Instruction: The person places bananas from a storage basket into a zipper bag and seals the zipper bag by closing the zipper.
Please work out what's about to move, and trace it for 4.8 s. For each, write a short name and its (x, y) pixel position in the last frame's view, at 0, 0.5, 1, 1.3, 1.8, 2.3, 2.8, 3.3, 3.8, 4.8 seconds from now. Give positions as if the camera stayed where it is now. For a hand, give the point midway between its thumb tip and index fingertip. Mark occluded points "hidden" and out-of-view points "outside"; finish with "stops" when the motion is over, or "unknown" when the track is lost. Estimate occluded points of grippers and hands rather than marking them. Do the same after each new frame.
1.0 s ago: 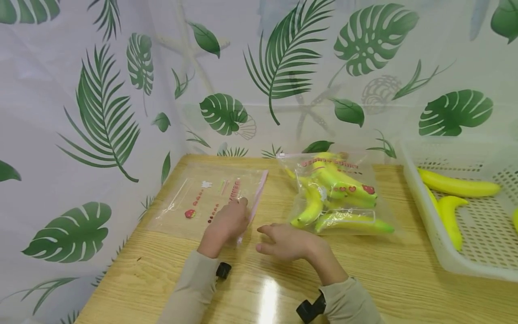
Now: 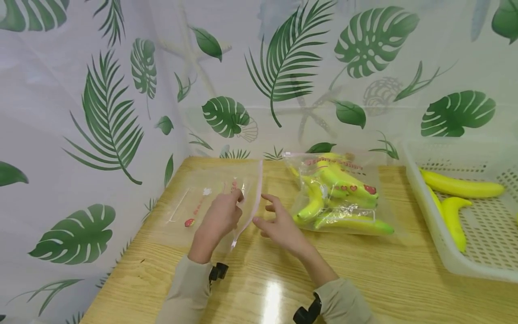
clear zipper bag with pink zip: (212, 205) (219, 207) (220, 208) (222, 206) (226, 205) (238, 200) (252, 188) (256, 187) (262, 193) (263, 200)
left hand: (250, 202) (254, 202) (252, 192) (252, 194) (246, 185) (228, 170) (243, 157) (262, 158) (267, 161) (278, 168)
right hand: (265, 203) (271, 204) (272, 207) (273, 206) (277, 203) (280, 197) (303, 188) (311, 186) (321, 184) (448, 208)

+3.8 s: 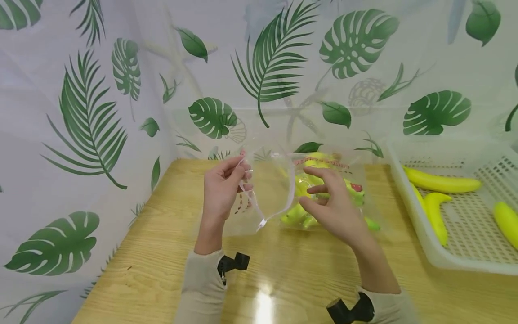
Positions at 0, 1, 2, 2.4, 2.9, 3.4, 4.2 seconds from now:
clear zipper bag with pink zip: (251, 193) (252, 200) (254, 202) (257, 203) (255, 205) (255, 206) (247, 206)
short curved yellow banana: (435, 216) (435, 214) (451, 211) (450, 166) (334, 188) (322, 203) (317, 203)
left hand: (255, 162) (266, 168) (271, 172) (273, 172) (277, 173) (281, 174) (281, 174)
right hand: (308, 184) (430, 204) (435, 205) (430, 175) (342, 206) (328, 215) (325, 212)

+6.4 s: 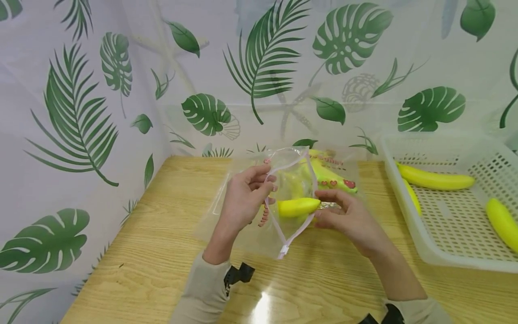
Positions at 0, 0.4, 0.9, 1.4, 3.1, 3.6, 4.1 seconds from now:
clear zipper bag with pink zip: (259, 202) (260, 203) (257, 181) (251, 191) (257, 207) stops
short curved yellow banana: (290, 208) (287, 206) (232, 201) (224, 218) (224, 226) stops
yellow banana: (503, 224) (503, 224) (503, 224) (503, 224) hidden hidden (484, 200)
left hand: (280, 174) (279, 173) (257, 146) (254, 157) (274, 174) (273, 173) (270, 172)
right hand: (317, 200) (317, 196) (308, 168) (299, 178) unknown

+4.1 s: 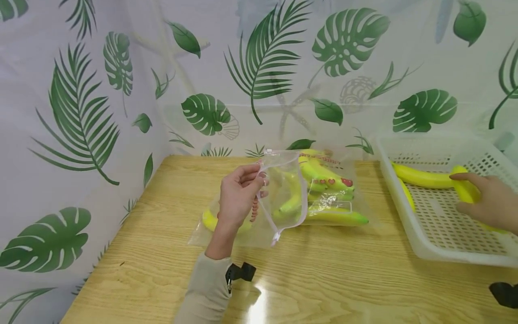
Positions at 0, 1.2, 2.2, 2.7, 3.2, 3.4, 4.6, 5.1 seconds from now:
short curved yellow banana: (222, 223) (220, 223) (225, 220) (228, 218) stops
yellow banana: (474, 198) (366, 186) (319, 208) (317, 212) (313, 214) (312, 213) (278, 201) (276, 203)
right hand: (449, 189) (365, 181) (319, 204) (315, 201) stops

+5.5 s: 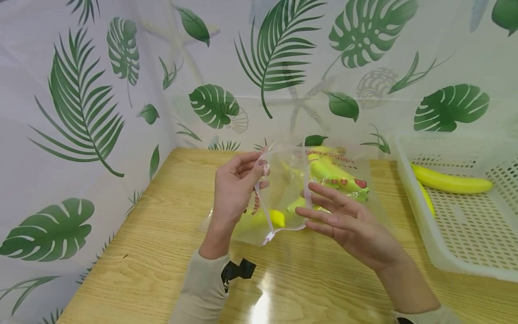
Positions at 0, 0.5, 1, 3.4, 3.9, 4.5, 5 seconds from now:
yellow banana: (261, 219) (262, 206) (251, 220) (249, 220) stops
long yellow banana with green tip: (451, 183) (451, 183) (451, 183) hidden hidden (467, 172) (419, 175)
right hand: (320, 196) (319, 192) (328, 187) unknown

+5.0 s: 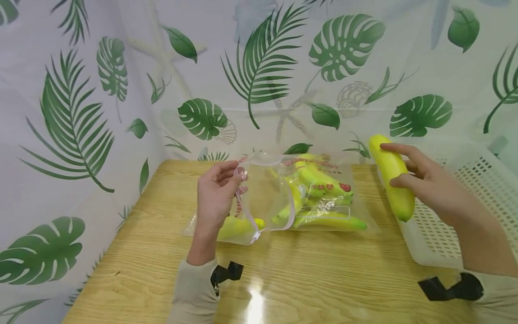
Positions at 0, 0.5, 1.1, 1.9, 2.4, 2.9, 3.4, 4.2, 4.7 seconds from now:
yellow banana: (238, 226) (237, 227) (239, 227) (240, 229) (239, 227) (232, 229) (230, 234) (232, 235) (229, 231)
long yellow banana with green tip: (393, 177) (335, 194) (332, 190) (293, 220) (289, 209) (282, 206) (272, 206) (264, 210) (235, 211)
right hand: (382, 160) (343, 181) (334, 182) (299, 208) (303, 199) (303, 202) (300, 201) (293, 208) (298, 201)

